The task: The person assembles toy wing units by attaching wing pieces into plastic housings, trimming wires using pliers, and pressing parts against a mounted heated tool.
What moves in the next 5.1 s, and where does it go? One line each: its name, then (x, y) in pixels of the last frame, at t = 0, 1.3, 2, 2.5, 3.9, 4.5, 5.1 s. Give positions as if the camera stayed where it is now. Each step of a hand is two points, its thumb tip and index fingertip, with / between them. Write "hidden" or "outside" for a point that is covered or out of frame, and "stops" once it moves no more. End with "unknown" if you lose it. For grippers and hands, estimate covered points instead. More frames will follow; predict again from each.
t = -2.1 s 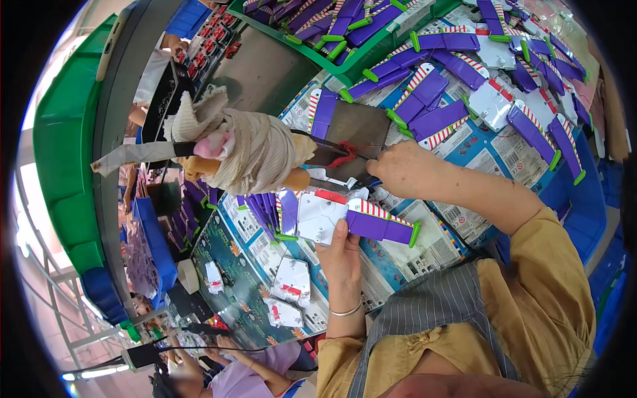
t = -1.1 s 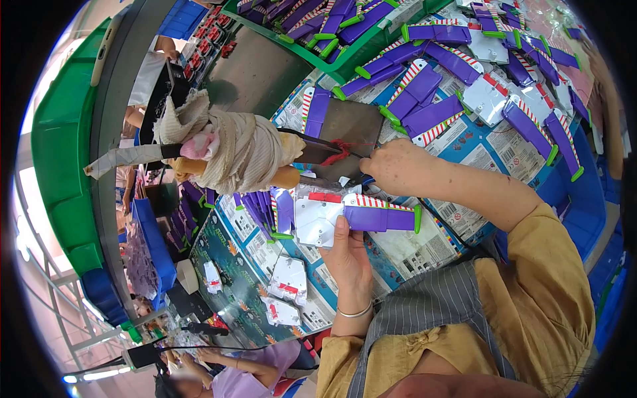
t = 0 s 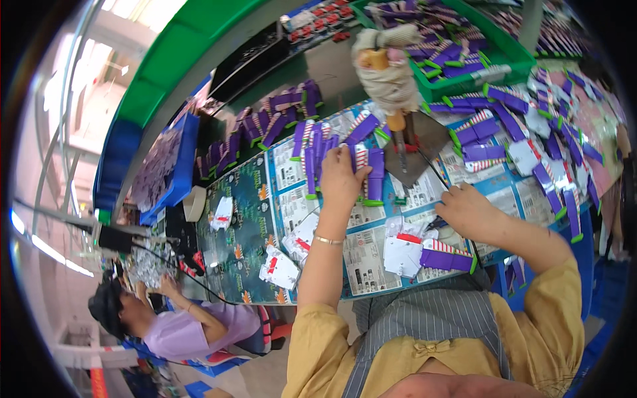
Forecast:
blue-handled pliers: (438, 222) (413, 244) (413, 244) (437, 229) (420, 184) stops
white housing with one purple wing: (405, 252) (407, 274) (409, 274) (408, 256) (396, 214) stops
purple striped wing: (340, 157) (377, 277) (377, 277) (363, 240) (365, 182) (361, 177) (361, 176)
left hand: (366, 168)/(345, 147) (379, 269)/(374, 262) (382, 269)/(376, 263) (385, 260)/(394, 251) (375, 192)/(390, 188) (371, 186)/(386, 181) (373, 185)/(385, 180)
right hand: (451, 217)/(448, 212) (430, 249)/(414, 241) (431, 248)/(414, 240) (438, 240)/(430, 225) (436, 185)/(433, 181) (438, 187)/(428, 182) (436, 187)/(427, 178)

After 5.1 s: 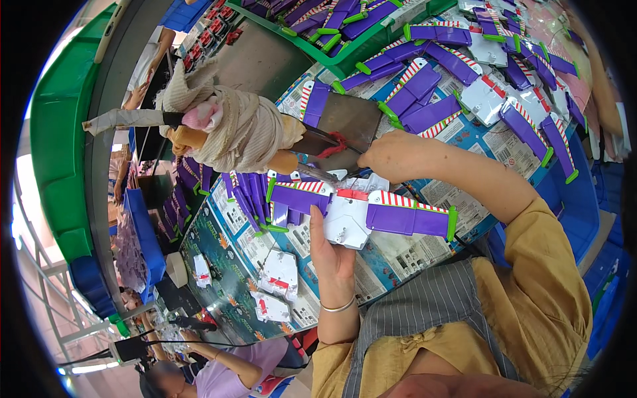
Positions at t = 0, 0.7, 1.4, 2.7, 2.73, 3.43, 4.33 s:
blue-handled pliers: (362, 173) (387, 210) (402, 238) (535, 47) (533, 48) (416, 133) (412, 270)
white housing with one purple wing: (348, 217) (384, 250) (402, 272) (501, 61) (502, 69) stops
white housing with red tab: (279, 275) (279, 275) (279, 275) (321, 274) (327, 274) (370, 256) (361, 254)
purple striped wing: (300, 195) (335, 232) (344, 277) (465, 13) (479, 23) stops
purple striped wing: (431, 116) (431, 116) (431, 116) (431, 116) (431, 116) (431, 118) (419, 307)
left hand: (311, 209)/(324, 193) (349, 251)/(360, 232) (395, 288)/(382, 256) (330, 281)/(323, 273) (339, 282)/(331, 274) (377, 268)/(373, 254) (376, 269)/(366, 258)
right hand: (385, 174)/(372, 166) (403, 202)/(401, 194) (434, 237)/(426, 229) (525, 50)/(522, 44) (523, 50)/(522, 42) (419, 142)/(413, 124) (408, 293)/(390, 276)

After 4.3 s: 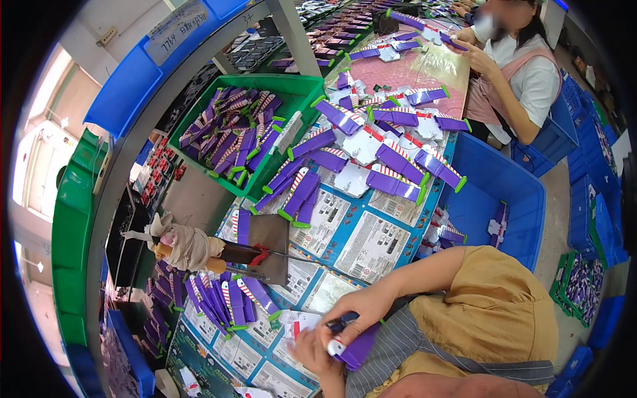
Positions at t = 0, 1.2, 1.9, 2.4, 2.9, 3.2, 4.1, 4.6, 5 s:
blue-handled pliers: (340, 322) (354, 321) (338, 311) (321, 294) (315, 299) (305, 286) (291, 270) stops
white housing with red tab: (302, 326) (322, 337) (313, 338) (306, 334) (303, 331) (284, 318) (261, 305) stops
purple striped wing: (356, 346) (345, 315) (346, 319) (341, 316) (340, 315) (328, 316) (304, 294) stops
left hand: (324, 337)/(310, 330) (322, 340)/(295, 326) (304, 346)/(287, 325) (325, 332)/(308, 326) (320, 331)/(305, 325) (299, 319)/(287, 310) (276, 303)/(264, 297) stops
right hand: (343, 339)/(326, 333) (355, 313)/(341, 317) (345, 311)/(322, 308) (333, 289)/(323, 284) (327, 285)/(320, 282) (313, 274)/(314, 272) (300, 272)/(298, 261) stops

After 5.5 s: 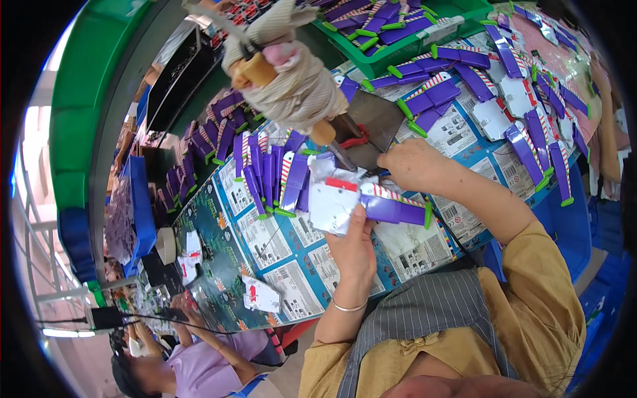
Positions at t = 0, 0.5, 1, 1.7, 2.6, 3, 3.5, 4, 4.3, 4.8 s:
blue-handled pliers: (382, 173) (407, 218) (408, 226) (397, 245) (400, 240) (406, 232) (386, 222) (385, 201) (380, 176) (374, 174)
white housing with red tab: (334, 201) (377, 250) (388, 252) (391, 272) (395, 270) (379, 267) (391, 258) (378, 243) (358, 213) (352, 210)
purple striped wing: (394, 207) (425, 254) (437, 252) (440, 264) (442, 258) (434, 266) (440, 256) (433, 253) (415, 230) (410, 230)
purple striped wing: hidden (329, 175) (315, 260) (360, 273) (361, 274) (325, 258) (337, 252) (327, 225) (321, 185) (317, 173)
left hand: (363, 211)/(345, 199) (340, 191)/(319, 158) (330, 261)/(308, 246) (356, 265)/(351, 260) (363, 266)/(355, 257) (350, 265)/(361, 254) (365, 251)/(368, 237) (348, 223)/(360, 212) (329, 194)/(343, 183) (320, 189)/(336, 177)
right hand: (396, 175)/(394, 170) (422, 212)/(421, 207) (415, 234)/(391, 221) (420, 239)/(394, 233) (415, 241)/(402, 233) (412, 239)/(398, 227) (405, 212)/(399, 205) (401, 195)/(399, 190) (399, 176)/(396, 172) (399, 177)/(390, 170)

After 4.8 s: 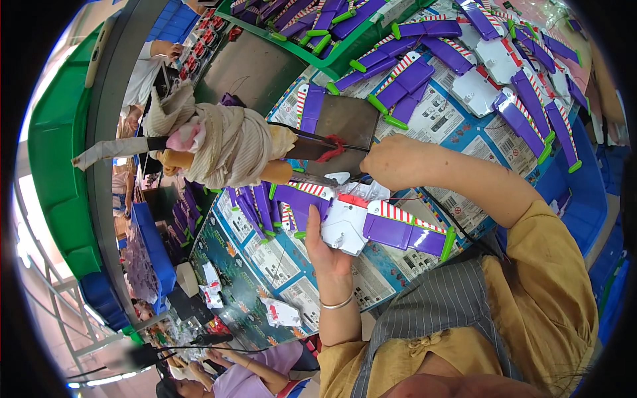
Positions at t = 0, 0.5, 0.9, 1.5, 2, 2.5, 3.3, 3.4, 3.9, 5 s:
blue-handled pliers: (362, 178) (361, 178) (364, 178) (413, 195) (406, 247) (399, 227) (555, 39) (551, 34) (391, 96) (432, 264)
white housing with red tab: (346, 222) (345, 222) (348, 223) (407, 260) (412, 275) (399, 273) (516, 37) (514, 36) (526, 54) (526, 54)
white housing with red tab: (282, 312) (282, 312) (282, 312) (282, 312) (282, 312) (282, 312) (277, 306) (289, 304) (368, 237) (347, 258)
purple striped wing: (408, 231) (407, 228) (410, 227) (462, 244) (464, 263) (446, 258) (550, 77) (553, 74) (562, 95) (562, 95)
purple striped wing: (302, 195) (302, 195) (303, 198) (357, 262) (354, 281) (343, 279) outside outside (495, 13) (495, 13)
purple striped wing: (401, 82) (401, 82) (401, 82) (401, 82) (401, 82) (401, 82) (401, 82) (401, 82) (404, 80) (416, 296)
left hand: (310, 208)/(323, 192) (308, 208)/(324, 191) (311, 209)/(325, 192) (387, 290)/(386, 265) (401, 282)/(387, 257) (378, 271)/(373, 255) (290, 300)/(271, 296) (303, 298)/(282, 293) (395, 242)/(368, 222) (395, 295)/(378, 271)
right hand: (389, 176)/(379, 170) (387, 176)/(378, 170) (389, 177)/(379, 170) (417, 218)/(410, 207) (426, 236)/(422, 231) (418, 232)/(412, 221) (544, 39)/(538, 34) (542, 35)/(536, 31) (414, 90)/(386, 84) (423, 284)/(409, 274)

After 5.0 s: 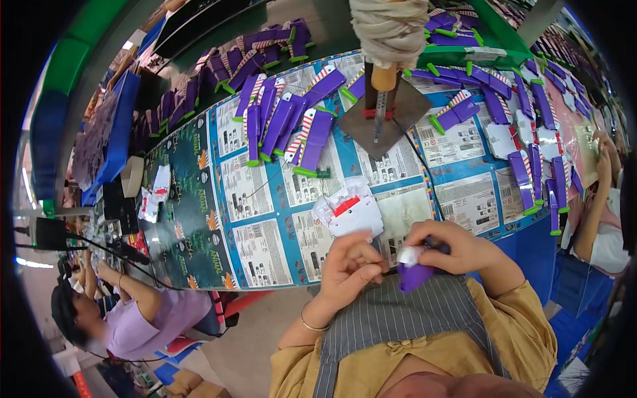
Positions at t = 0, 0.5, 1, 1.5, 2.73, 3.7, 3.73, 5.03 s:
blue-handled pliers: (434, 246) (409, 225) (416, 222) (405, 230) (384, 177) (379, 147) (379, 147) (398, 210)
white housing with red tab: (349, 210) (353, 214) (360, 230) (357, 231) (339, 188) (343, 155) (343, 157) (367, 227)
purple striped wing: (413, 270) (406, 198) (405, 236) (403, 241) (389, 224) (391, 190) (392, 191) (411, 248)
left hand: (382, 267)/(376, 236) (340, 226)/(312, 200) (360, 234)/(344, 201) (357, 232)/(343, 203) (360, 204)/(348, 186) (359, 169)/(347, 154) unknown
right hand: (418, 263)/(408, 249) (414, 214)/(405, 208) (418, 231)/(393, 213) (412, 231)/(389, 213) (403, 174)/(402, 171) (403, 152)/(403, 151) (402, 152)/(403, 151) (418, 208)/(420, 208)

